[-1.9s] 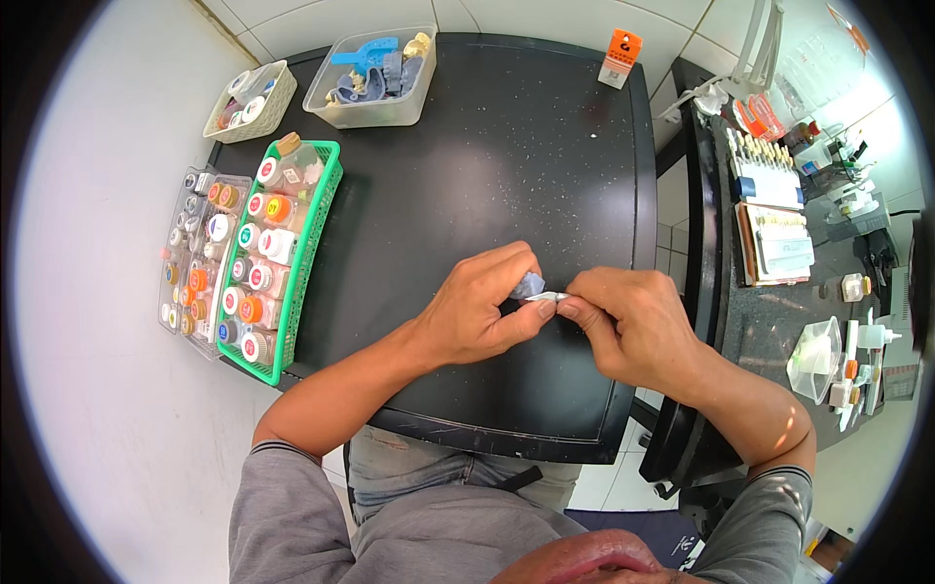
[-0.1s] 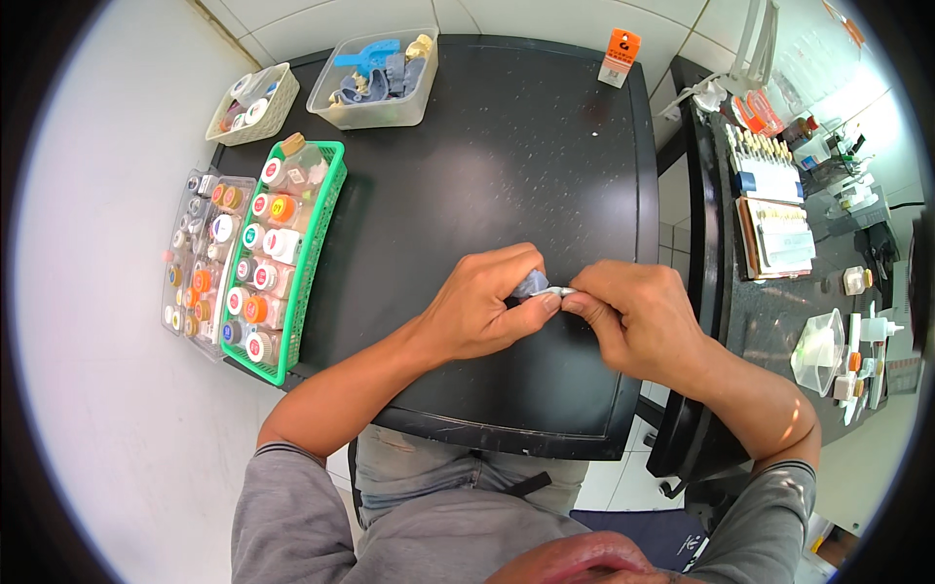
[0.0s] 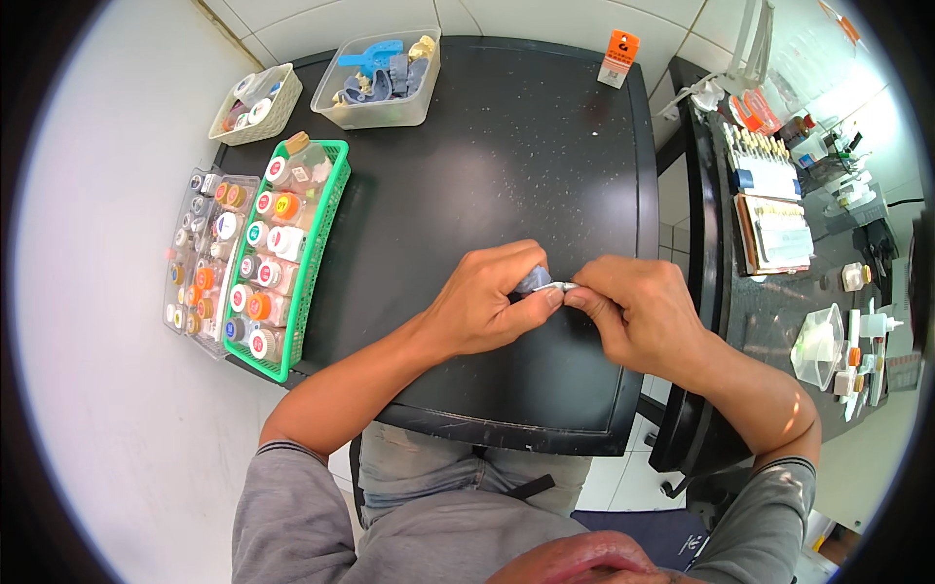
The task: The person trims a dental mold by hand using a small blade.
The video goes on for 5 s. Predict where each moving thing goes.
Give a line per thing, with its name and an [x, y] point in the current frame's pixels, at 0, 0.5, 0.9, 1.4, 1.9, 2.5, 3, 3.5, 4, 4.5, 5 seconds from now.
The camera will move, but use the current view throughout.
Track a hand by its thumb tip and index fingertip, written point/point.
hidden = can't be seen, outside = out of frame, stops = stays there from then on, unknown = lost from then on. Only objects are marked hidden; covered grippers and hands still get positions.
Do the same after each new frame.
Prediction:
small metal scalpel: [565, 286] [575, 256] [574, 257] [572, 261] [568, 266] [563, 286] [556, 294] [556, 296] [563, 289] [573, 274] [573, 279]
left hand: [556, 294]/[527, 296] [561, 302]/[541, 284] [564, 302]/[538, 282] [557, 304]/[535, 287] [560, 301]/[540, 276] [559, 315]/[542, 289] [547, 305]/[532, 292] [546, 304]/[530, 297] [553, 307]/[534, 290] [553, 297]/[528, 270] [554, 295]/[529, 275]
right hand: [574, 292]/[593, 298] [581, 264]/[587, 282] [581, 265]/[584, 282] [580, 262]/[580, 285] [572, 274]/[584, 291] [569, 290]/[593, 310] [560, 303]/[580, 318] [558, 307]/[579, 320] [568, 296]/[591, 317] [581, 280]/[608, 292] [579, 287]/[606, 295]

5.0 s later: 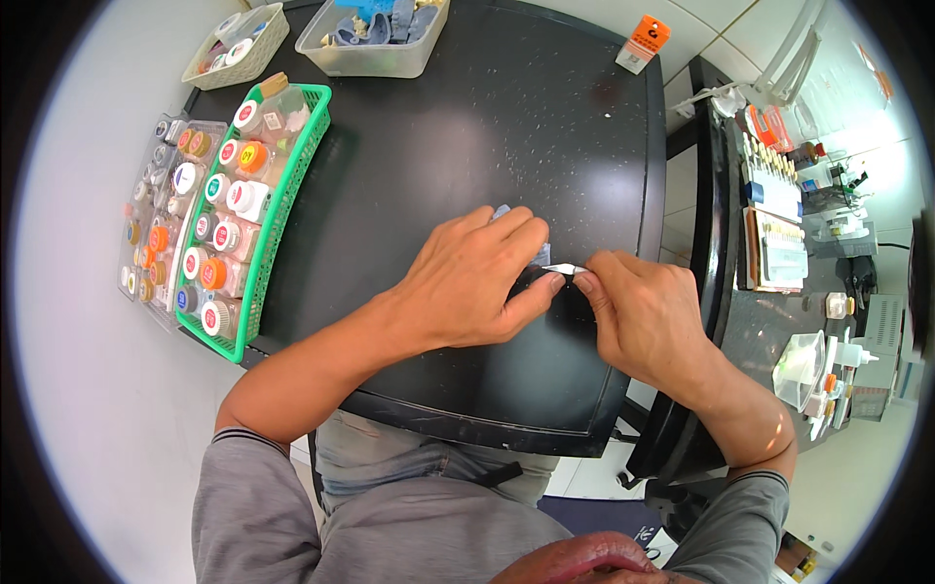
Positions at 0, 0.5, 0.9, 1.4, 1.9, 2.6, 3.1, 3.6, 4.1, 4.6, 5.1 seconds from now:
blue-gray dental mold: [541, 254] [546, 255] [547, 256] [546, 258] [546, 260] [546, 260] [545, 263] [545, 264] [545, 269] [544, 271] [541, 276]

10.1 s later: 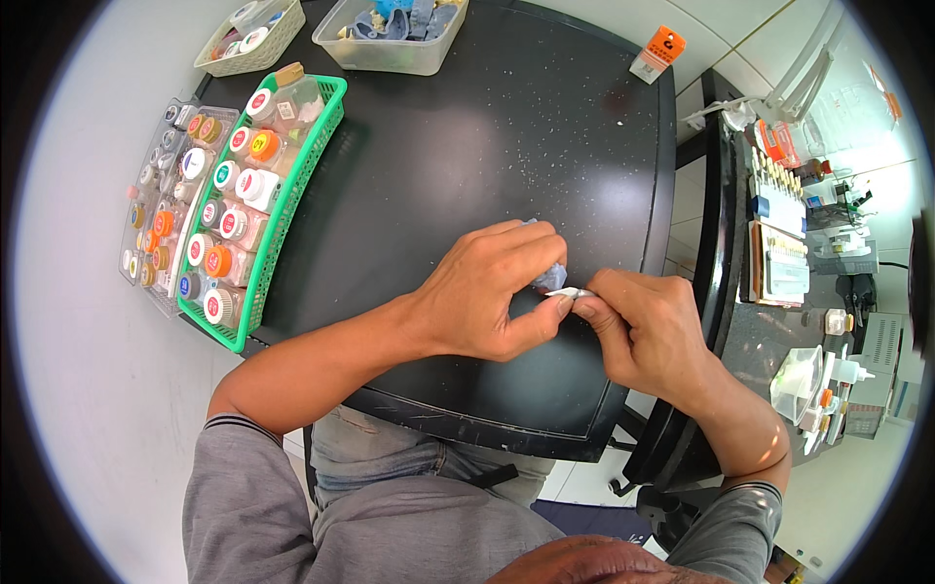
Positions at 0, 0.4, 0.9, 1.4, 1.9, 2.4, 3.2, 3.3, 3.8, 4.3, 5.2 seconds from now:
blue-gray dental mold: [551, 277] [551, 280] [548, 281] [549, 282] [547, 281] [547, 281] [532, 276] [528, 274] [518, 274] [527, 276] [525, 281]
small metal scalpel: [574, 292] [576, 293] [576, 295] [576, 294] [576, 291] [571, 298] [559, 293] [555, 289] [552, 282] [549, 294] [546, 296]
left hand: [555, 310]/[539, 283] [556, 310]/[541, 289] [562, 312]/[537, 293] [559, 310]/[536, 291] [559, 310]/[540, 290] [553, 316]/[542, 292] [546, 300]/[526, 290] [546, 298]/[524, 291] [541, 294]/[519, 287] [540, 305]/[526, 287] [540, 305]/[518, 292]
right hand: [577, 300]/[607, 314] [578, 300]/[606, 314] [576, 302]/[608, 317] [577, 301]/[608, 319] [574, 301]/[607, 317] [570, 307]/[603, 323] [562, 305]/[591, 320] [561, 305]/[590, 319] [556, 296]/[577, 311] [555, 308]/[574, 321] [552, 310]/[572, 323]

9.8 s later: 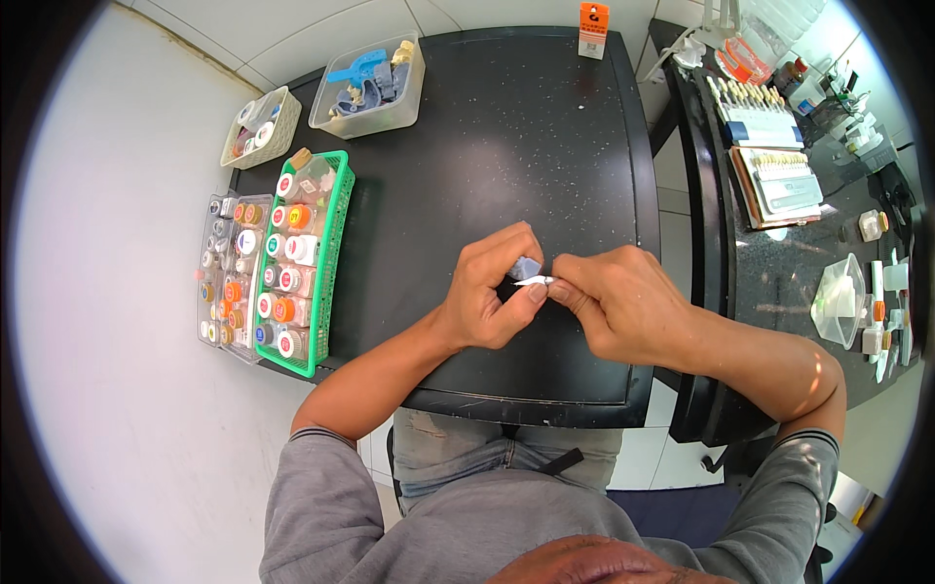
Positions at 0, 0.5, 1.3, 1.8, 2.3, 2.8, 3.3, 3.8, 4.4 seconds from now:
blue-gray dental mold: [524, 267] [525, 270] [526, 266] [541, 230] [538, 234] [526, 220] stops
small metal scalpel: [544, 280] [544, 277] [548, 271] [596, 206] [592, 211] [576, 201] [569, 217] [565, 235] [568, 241]
left hand: [540, 288]/[526, 278] [543, 286]/[528, 283] [547, 279]/[530, 276] [553, 251]/[552, 215] [559, 256]/[552, 212] [534, 242]/[533, 189] [525, 242]/[523, 182] [521, 243]/[536, 193] [518, 239]/[531, 191]
right hand: [551, 290]/[573, 298] [553, 287]/[577, 297] [556, 279]/[581, 287] [562, 230]/[589, 237] [576, 223]/[590, 237] [584, 215]/[580, 221] [582, 229]/[582, 233] [578, 246]/[579, 250] [582, 249]/[579, 254]

